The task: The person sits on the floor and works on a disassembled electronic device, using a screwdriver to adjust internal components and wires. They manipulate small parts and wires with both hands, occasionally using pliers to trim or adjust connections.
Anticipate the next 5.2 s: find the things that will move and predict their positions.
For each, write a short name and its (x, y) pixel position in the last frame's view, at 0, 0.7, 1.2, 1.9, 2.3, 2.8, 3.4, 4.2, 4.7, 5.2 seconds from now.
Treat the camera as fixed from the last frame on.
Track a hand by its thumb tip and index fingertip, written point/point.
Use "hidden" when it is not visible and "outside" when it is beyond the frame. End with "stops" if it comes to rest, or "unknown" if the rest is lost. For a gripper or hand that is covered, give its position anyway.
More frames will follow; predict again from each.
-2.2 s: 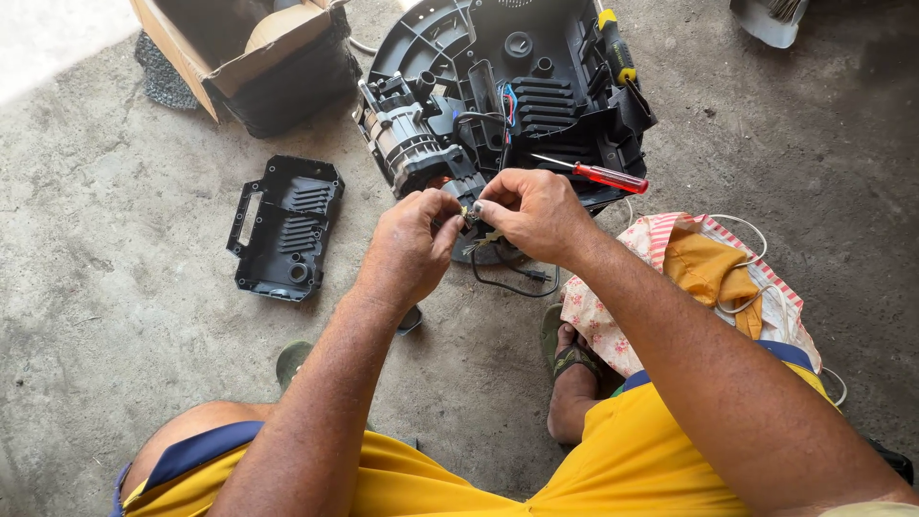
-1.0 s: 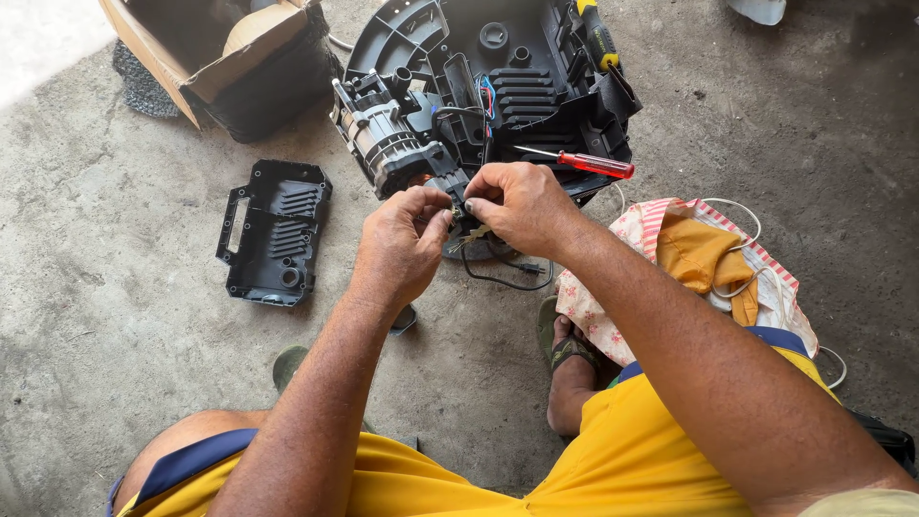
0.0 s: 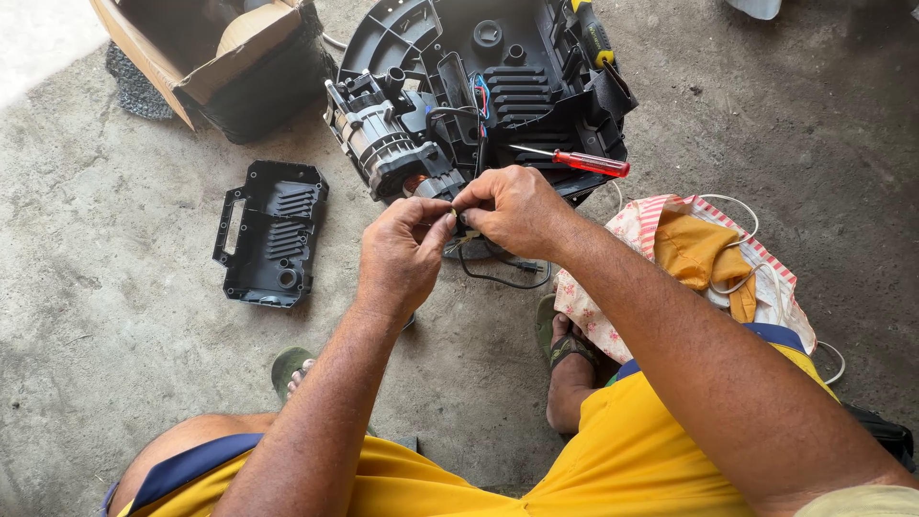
left hand: (451, 221)/(452, 216) (448, 222)/(449, 213) (460, 231)/(452, 220) (453, 227)/(450, 226) (441, 236)/(439, 229) (439, 230)/(445, 239) (446, 218)/(442, 244) (446, 225)/(440, 242) (452, 238)/(449, 241) (449, 236)/(455, 237)
right hand: (465, 216)/(457, 208) (461, 208)/(461, 208) (460, 209)/(462, 207) (463, 213)/(469, 213) (463, 210)/(470, 210) (465, 212)/(469, 213) stops

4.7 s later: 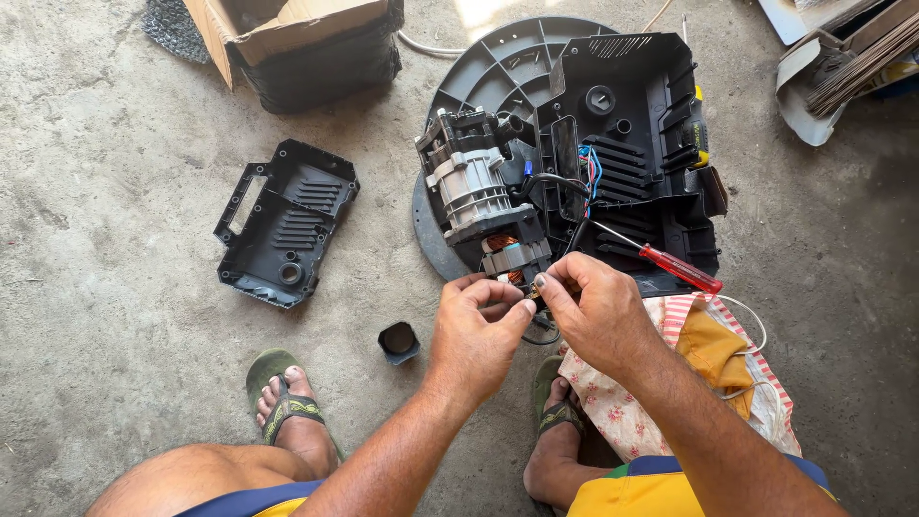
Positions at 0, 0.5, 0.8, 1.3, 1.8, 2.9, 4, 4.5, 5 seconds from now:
left hand: (529, 306)/(517, 301) (527, 303)/(525, 300) (524, 294)/(517, 298) (528, 294)/(516, 299) (525, 295)/(516, 296) (522, 292)/(508, 297) (523, 286)/(475, 259) (522, 282)/(475, 253) (523, 284)/(482, 259)

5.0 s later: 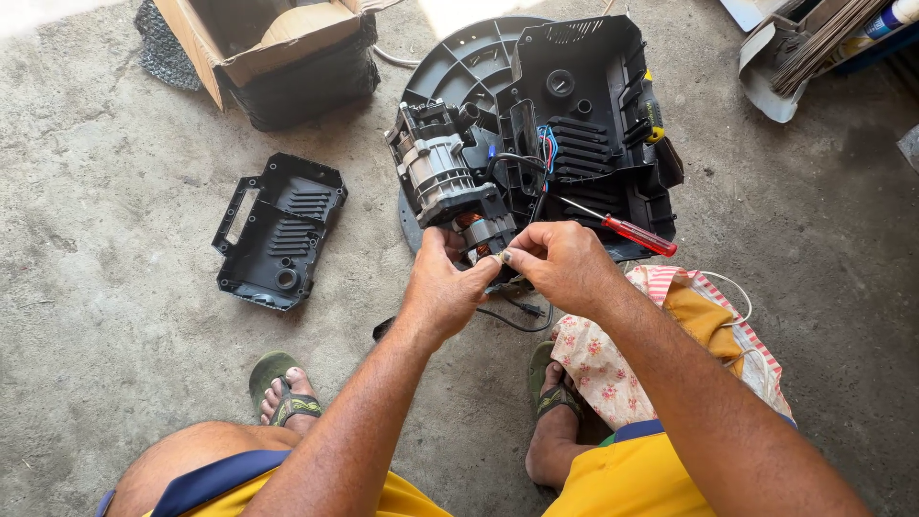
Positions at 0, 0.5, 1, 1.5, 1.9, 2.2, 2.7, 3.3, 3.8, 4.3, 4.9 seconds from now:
red-handled screwdriver: (623, 228) (623, 228) (623, 228) (623, 228) (623, 228) (623, 224) (693, 214) (592, 259) (587, 264) (585, 267) (569, 278)
right hand: (509, 257)/(515, 253) (509, 259)/(513, 258) (511, 257)/(514, 258) (509, 256)/(514, 253) (549, 234)/(546, 226) (640, 247)/(639, 212) (722, 207)/(723, 187) (607, 255)/(609, 237) (601, 265)/(608, 246) (598, 268)/(607, 250) (572, 289)/(584, 270)

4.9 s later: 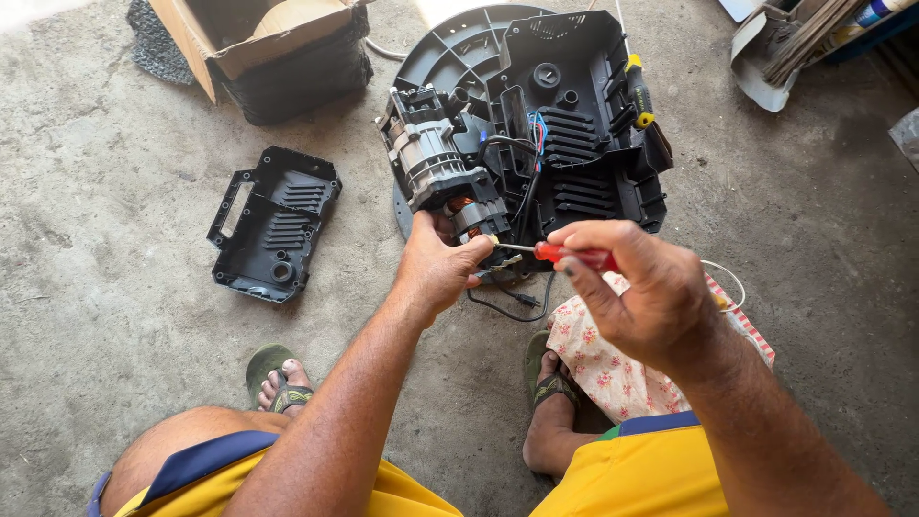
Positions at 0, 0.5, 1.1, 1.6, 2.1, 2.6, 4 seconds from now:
red-handled screwdriver: (560, 253) (572, 240) (557, 242) (558, 242) (575, 251) (579, 214) (658, 203)
right hand: (564, 264)/(574, 245) (582, 239)/(595, 220) (558, 249)/(569, 228) (556, 253)/(573, 231) (571, 255)/(597, 236) (564, 238)/(581, 163) (641, 185)/(631, 150)

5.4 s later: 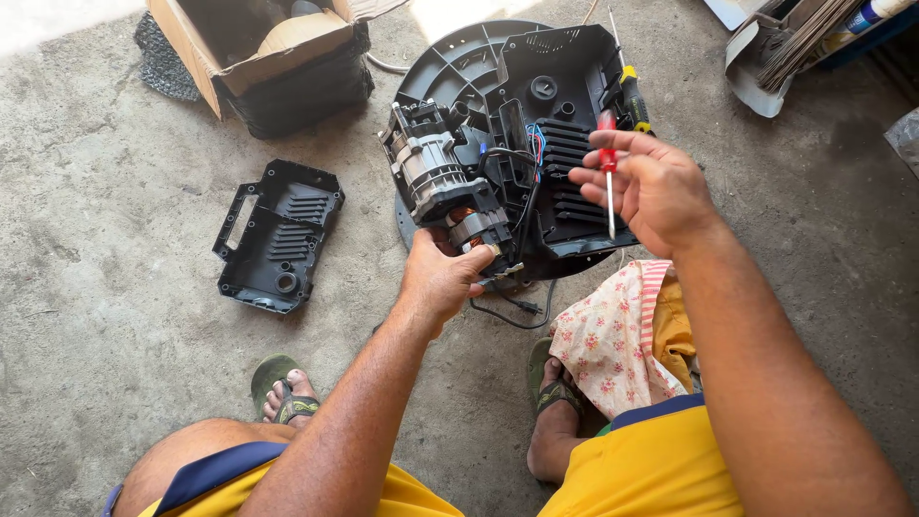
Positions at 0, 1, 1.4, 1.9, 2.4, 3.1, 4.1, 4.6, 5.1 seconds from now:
right hand: (617, 158)/(595, 136) (529, 262)/(515, 233) (520, 271)/(506, 250) (520, 267)/(503, 249) stops

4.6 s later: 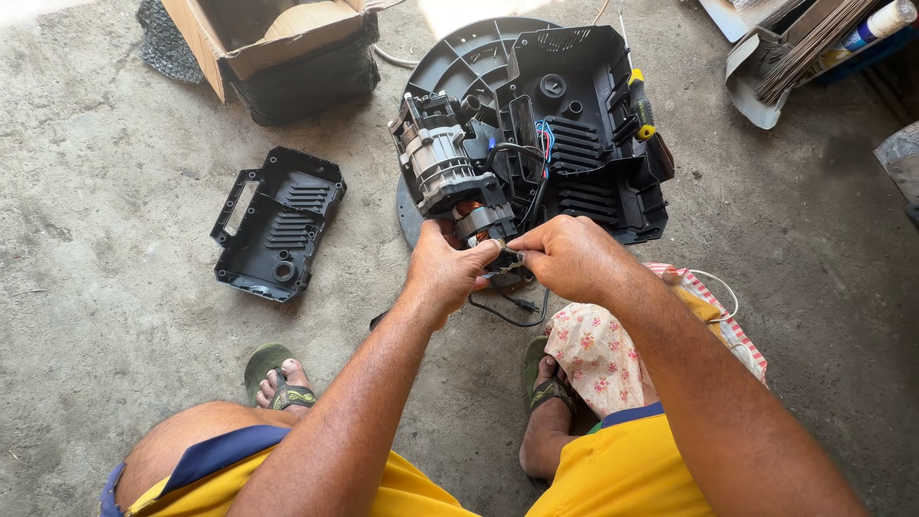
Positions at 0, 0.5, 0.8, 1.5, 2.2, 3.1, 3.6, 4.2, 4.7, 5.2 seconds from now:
right hand: (531, 256)/(513, 243) (530, 255)/(511, 240) (529, 244)/(514, 233) (523, 231)/(527, 244) (527, 232)/(531, 245) (530, 231)/(534, 242) (532, 232)/(533, 240) (530, 232)/(531, 241) (526, 234)/(527, 243) (524, 213)/(527, 230)

